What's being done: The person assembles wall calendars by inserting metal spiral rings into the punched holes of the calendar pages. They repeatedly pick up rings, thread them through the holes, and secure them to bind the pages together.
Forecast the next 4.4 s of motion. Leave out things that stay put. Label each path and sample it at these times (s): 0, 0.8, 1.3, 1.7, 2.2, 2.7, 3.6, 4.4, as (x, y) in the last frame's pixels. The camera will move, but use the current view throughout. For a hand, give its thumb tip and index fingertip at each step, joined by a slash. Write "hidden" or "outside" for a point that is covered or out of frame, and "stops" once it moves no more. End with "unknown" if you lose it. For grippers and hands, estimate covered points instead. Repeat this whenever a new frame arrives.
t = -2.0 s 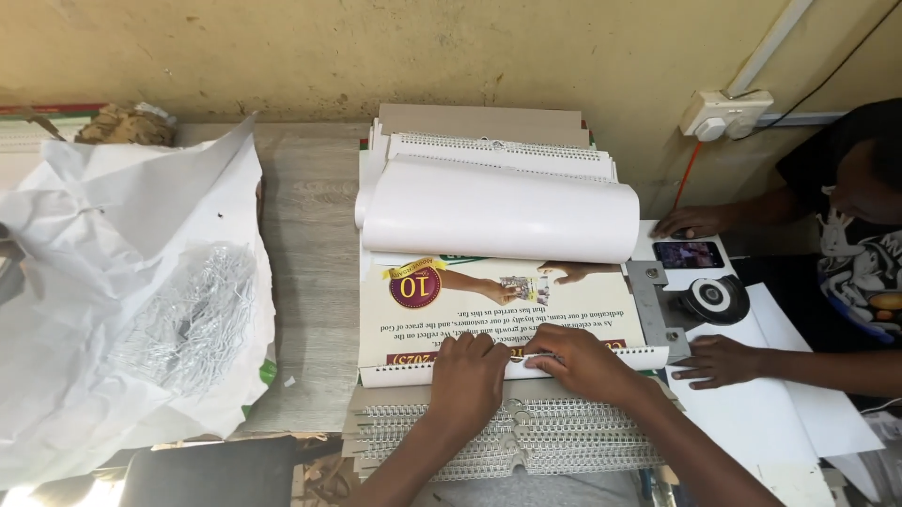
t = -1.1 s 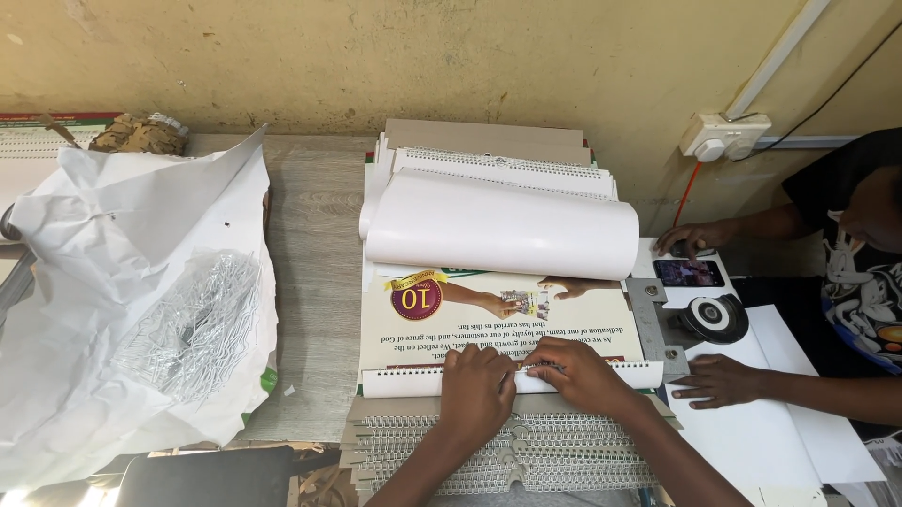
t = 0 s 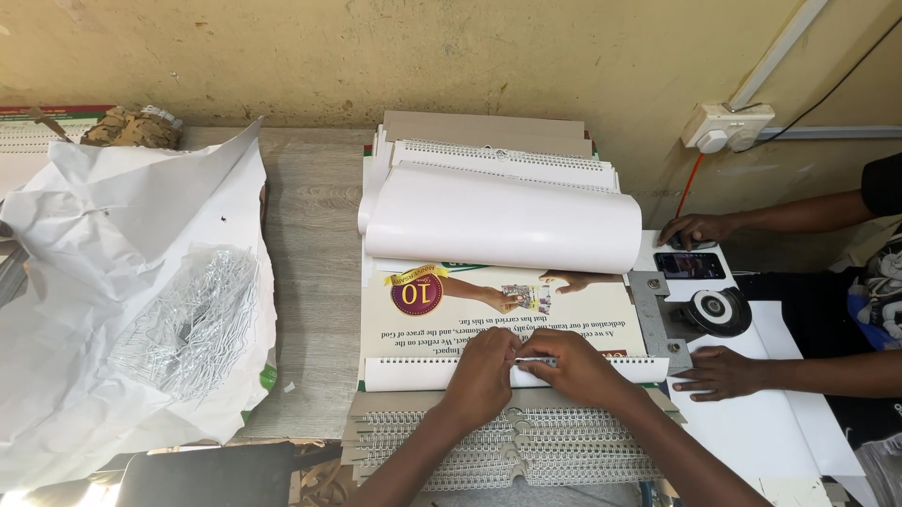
spiral-bound wall calendar: (502, 315) (499, 313) (499, 309) (486, 311) stops
thin metal wire hanger: (521, 359) (501, 357) (500, 360) (496, 351) (493, 354) stops
left hand: (501, 365)/(521, 348) (502, 357)/(509, 352) (500, 362)/(506, 357) (497, 353)/(502, 351) (498, 356)/(502, 354) (499, 356)/(502, 354) (500, 358)/(502, 356) (490, 367)/(487, 368)

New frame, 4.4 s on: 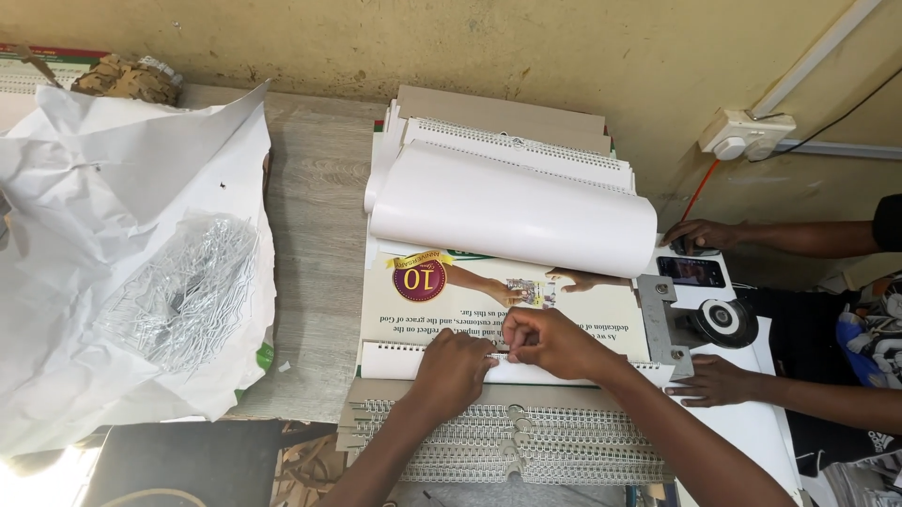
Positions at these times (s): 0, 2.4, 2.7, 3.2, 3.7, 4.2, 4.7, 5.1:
spiral-bound wall calendar: (493, 304) (519, 208) stops
left hand: (494, 361)/(489, 363) (239, 269)/(240, 274) (247, 294)/(250, 305) (499, 388)/(504, 385) (494, 394)/(493, 395) (493, 386)/(495, 384) (493, 389)/(493, 387) (489, 394)/(494, 391)
right hand: (509, 355)/(512, 348) (539, 410)/(526, 382) (530, 408)/(513, 395) (540, 379)/(527, 368) (535, 395)/(530, 379) (538, 385)/(533, 377) (536, 372)/(529, 367) (533, 371)/(528, 367)

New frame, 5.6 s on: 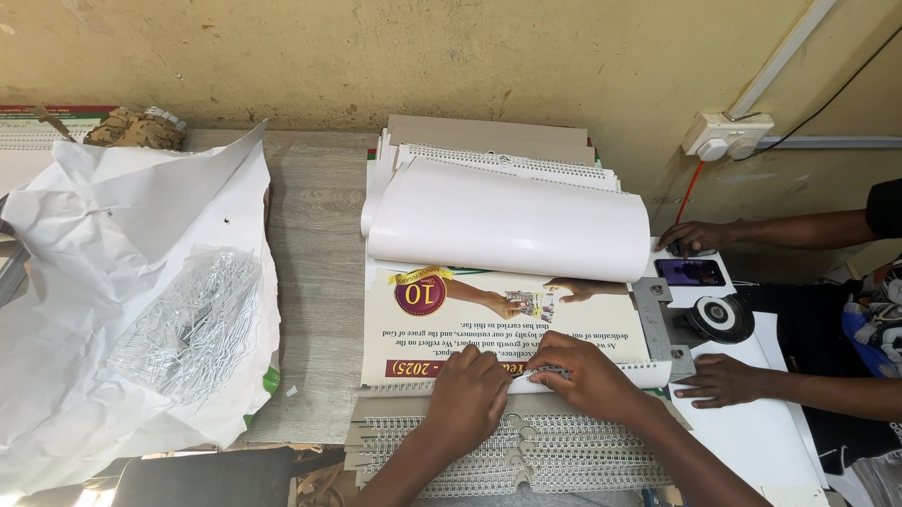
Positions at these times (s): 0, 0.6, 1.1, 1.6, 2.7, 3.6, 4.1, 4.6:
spiral-bound wall calendar: (505, 323) (503, 317) (503, 316) (506, 319) (503, 314) (504, 311) (500, 312) (513, 213)
thin metal wire hanger: (521, 375) (535, 362) (521, 371) (517, 369) (498, 361) (499, 358) hidden hidden
left hand: (502, 384)/(503, 385) (518, 362)/(526, 364) (522, 371)/(523, 370) (504, 372)/(499, 381) (496, 372)/(497, 367) (490, 364)/(490, 362) (458, 355)/(453, 335) (242, 328)/(237, 328)
right hand: (532, 379)/(524, 373) (537, 369)/(535, 362) (534, 379)/(532, 372) (513, 372)/(509, 371) (510, 367)/(509, 362) (506, 366)/(496, 344) (512, 320)/(510, 320) (505, 328)/(495, 309)

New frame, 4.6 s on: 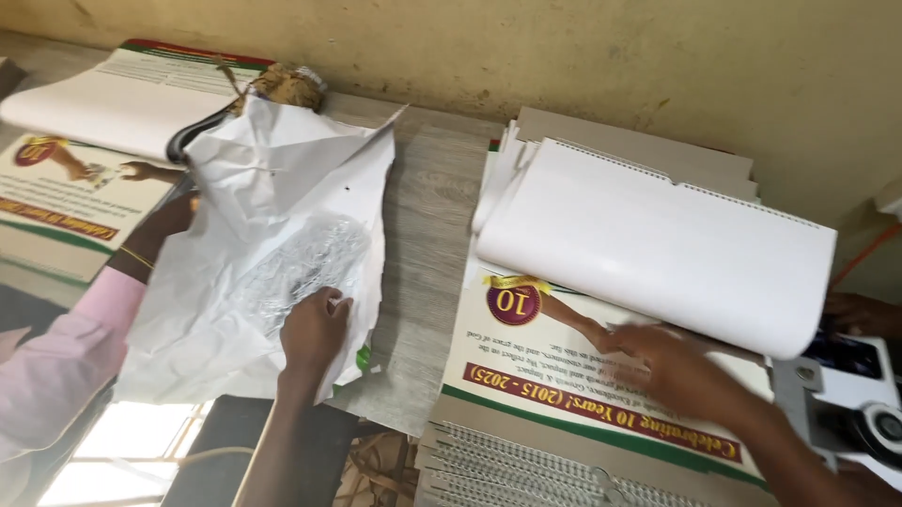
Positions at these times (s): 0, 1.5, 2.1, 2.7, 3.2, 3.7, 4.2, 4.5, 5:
spiral-bound wall calendar: (651, 246) (631, 257) (627, 257) (629, 257) (638, 233) (630, 232) (630, 240) stops
spiral-bound wall calendar: (599, 377) (599, 377) (599, 377) (599, 377) (599, 377) (599, 377) (594, 358) (600, 370) (602, 370)
thin metal wire hanger: hidden hidden hidden hidden hidden hidden (390, 310) (586, 446) (593, 455)
left hand: (345, 300)/(340, 297) (346, 290)/(348, 303) (344, 293)/(347, 303) (344, 294)/(346, 305) (345, 293)/(346, 303) (346, 293)/(345, 304) (384, 329)/(387, 327) (559, 442)/(553, 449) (561, 452)/(558, 455)
right hand: (612, 372)/(602, 346) (672, 224)/(654, 215) (654, 224)/(653, 229) (653, 222)/(650, 231) (680, 170)/(682, 167) (597, 302)/(601, 233) (606, 441)/(589, 393) (637, 499)/(626, 471) (629, 470)/(624, 457)

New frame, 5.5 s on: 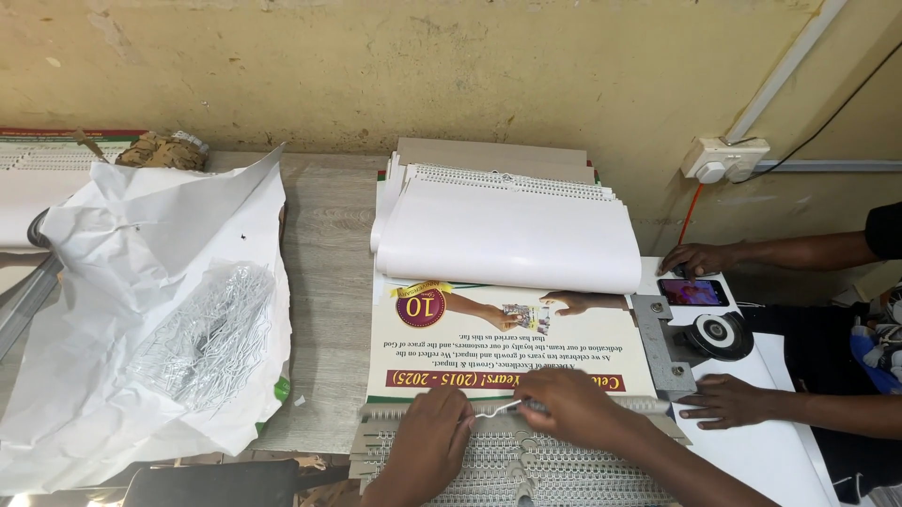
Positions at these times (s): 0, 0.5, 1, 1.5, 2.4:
thin metal wire hanger: (495, 411) (498, 405) (498, 392) stops
left hand: (469, 417)/(468, 420) (470, 414)/(470, 413) (474, 395)/(472, 394) (470, 395)/(470, 395) (469, 387)/(467, 390)
right hand: (523, 411)/(522, 407) (528, 411)/(524, 406) (526, 394)/(528, 388) stops

